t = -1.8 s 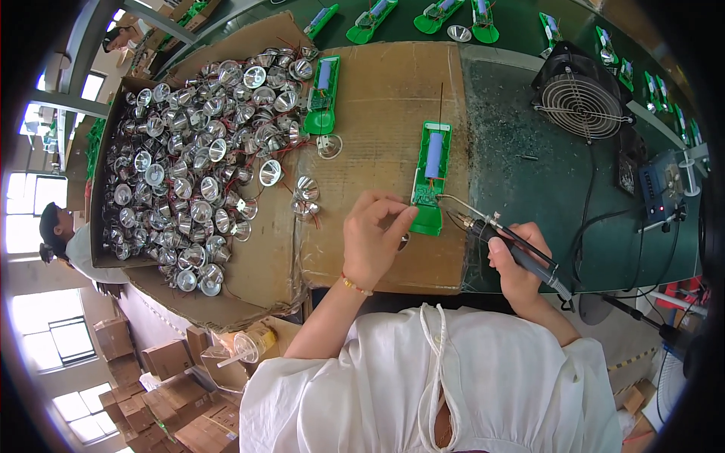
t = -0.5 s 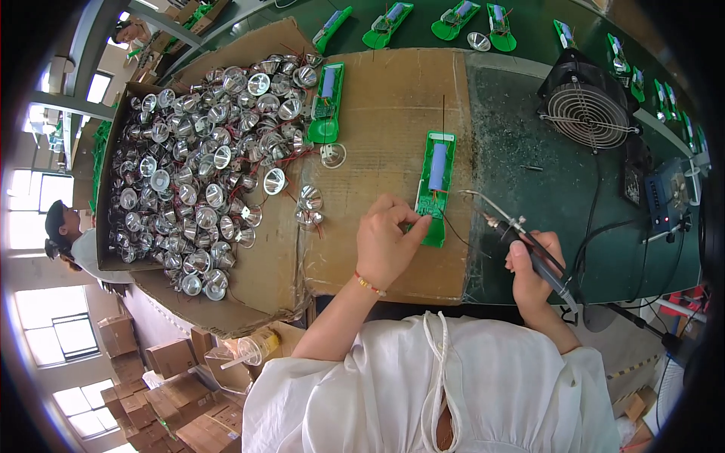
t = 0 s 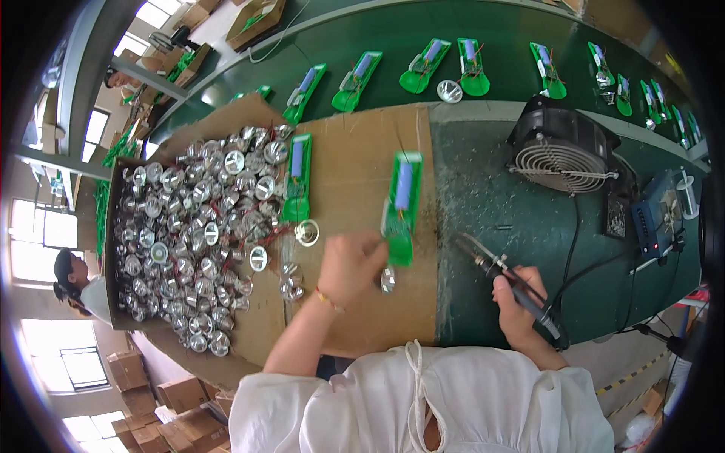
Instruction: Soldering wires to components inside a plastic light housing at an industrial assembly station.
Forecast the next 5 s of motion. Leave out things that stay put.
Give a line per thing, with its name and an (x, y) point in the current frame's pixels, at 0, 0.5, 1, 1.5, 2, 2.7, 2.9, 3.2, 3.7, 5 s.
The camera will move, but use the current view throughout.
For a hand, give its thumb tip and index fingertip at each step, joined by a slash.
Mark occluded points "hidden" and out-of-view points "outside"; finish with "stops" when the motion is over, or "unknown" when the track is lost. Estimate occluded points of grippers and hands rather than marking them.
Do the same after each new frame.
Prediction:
soldering iron with solder feeder: (519, 289) (514, 295) (518, 286) (517, 276) (524, 286) (486, 344) (485, 343) (485, 337) (484, 335) (522, 302)
green light housing with battery: (402, 210) (400, 41) (453, 50) stops
green light housing with battery: (357, 82) (376, 122) (402, 182) (401, 280) stops
silver LED reflector with wires: (387, 279) (391, 175) (390, 94) stops
silver LED reflector with wires: (290, 274) (290, 274) (290, 274) (290, 274) (290, 274) (378, 325) (382, 321) (383, 319) (382, 320) hidden
left hand: (382, 241)/(376, 247) (400, 59)/(392, 54) (388, 219)/(382, 225) (366, 310)/(353, 313) (283, 294)/(274, 280) (395, 314)/(391, 317) (398, 310)/(392, 313) (398, 307)/(391, 310) stops
right hand: (496, 279)/(506, 277) (488, 288)/(504, 282) (496, 279)/(506, 276) (501, 265)/(508, 266) (506, 271)/(513, 269) (463, 340)/(477, 333) (462, 337)/(476, 331) (460, 334)/(473, 329) (464, 330)/(475, 324) (503, 291)/(512, 289)

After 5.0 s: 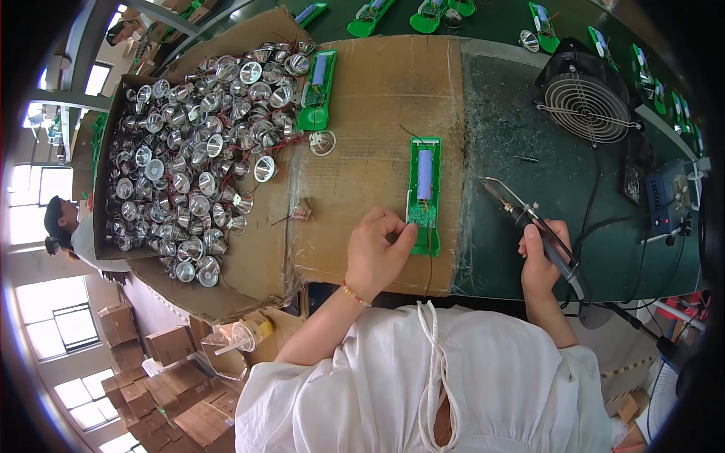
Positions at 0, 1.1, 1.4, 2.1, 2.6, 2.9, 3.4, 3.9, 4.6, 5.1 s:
soldering iron with solder feeder: (545, 241) (537, 239) (537, 241) (543, 241) (535, 250) (531, 252) (531, 250) (539, 234) (546, 227) (549, 237)
green light housing with battery: (425, 195) (421, 196) (421, 195) (422, 195) (459, 108) (531, 26) (547, 31) stops
green light housing with battery: (429, 14) (429, 14) (429, 14) (429, 14) (429, 14) (429, 14) (462, 17) (430, 178) stops
silver LED reflector with wires: (300, 210) (300, 210) (300, 210) (300, 210) (300, 210) (300, 210) (300, 210) (300, 210) (300, 210) (348, 214)
left hand: (413, 227)/(405, 234) (406, 146)/(410, 143) (411, 144)/(417, 140) (413, 134)/(397, 132) (447, 141)/(455, 91) (520, 41)/(525, 16) (438, 31)/(433, 34) (398, 211)/(394, 217) (296, 207)/(292, 226) (347, 194)/(338, 195)
right hand: (526, 226)/(535, 226) (517, 225)/(525, 224) (519, 226)/(526, 223) (521, 225)/(528, 224) (512, 231)/(520, 231) (505, 238)/(522, 233) (508, 236)/(520, 234) (527, 221)/(533, 220) (534, 215)/(537, 215) (531, 214)/(535, 214)

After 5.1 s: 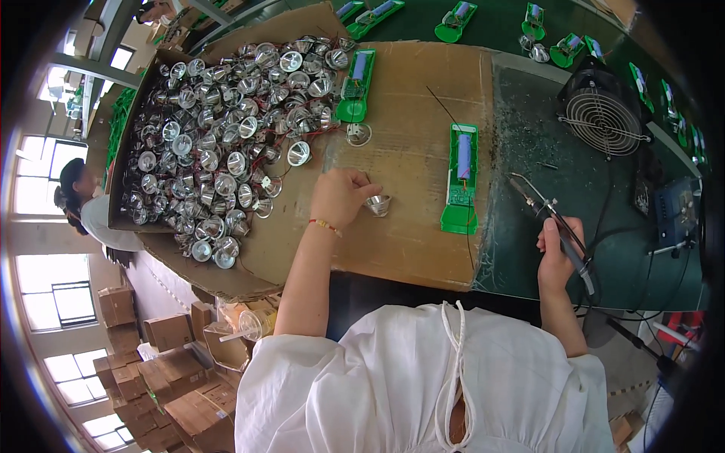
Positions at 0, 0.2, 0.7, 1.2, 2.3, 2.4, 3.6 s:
soldering iron with solder feeder: (564, 240) (565, 241) (563, 239) (565, 242) (531, 250) (533, 251) (539, 257)
silver LED reflector with wires: (377, 205) (390, 211) (402, 218) (400, 226) (428, 212) (428, 212) (432, 220)
left hand: (375, 187)/(365, 187) (391, 194)/(377, 194) (401, 190)/(390, 193) (414, 201)/(412, 201) (444, 206)/(438, 210) (444, 206)/(438, 210) (451, 216)/(443, 217)
right hand: (549, 217)/(552, 219) (548, 219)/(552, 220) (550, 220)/(553, 221) (549, 224)/(554, 226) (511, 241)/(520, 240) (512, 241)/(520, 240) (526, 246)/(534, 244)

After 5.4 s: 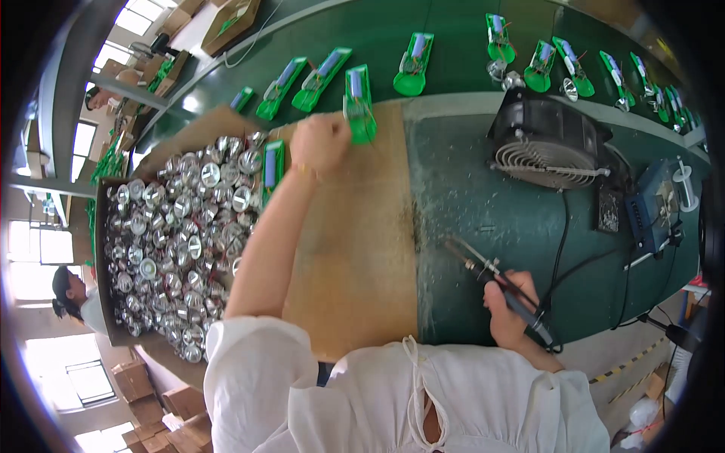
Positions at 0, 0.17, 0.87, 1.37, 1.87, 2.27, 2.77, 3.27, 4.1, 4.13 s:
soldering iron with solder feeder: (506, 294) (510, 297) (526, 273) (537, 260) (545, 254) (544, 257) (540, 262) (539, 258) (547, 259) (546, 258)
green light housing with battery: (359, 104) (360, 69) stops
left hand: (358, 137)/(352, 141) (381, 52)/(368, 41) (375, 260)/(351, 225) (169, 233)/(147, 225) (178, 241)/(149, 223) (182, 240)/(151, 222) (183, 236)/(160, 224) (154, 255)/(134, 248) (106, 263)/(113, 265) (101, 267)/(112, 265)
right hand: (493, 285)/(504, 282) (490, 291)/(503, 287) (512, 263)/(516, 262) (527, 250)/(526, 259) (539, 244)/(536, 248) (538, 247)/(536, 251) (534, 254)/(530, 257) (535, 254)/(532, 254) (540, 247)/(536, 250) (540, 247)/(536, 251)

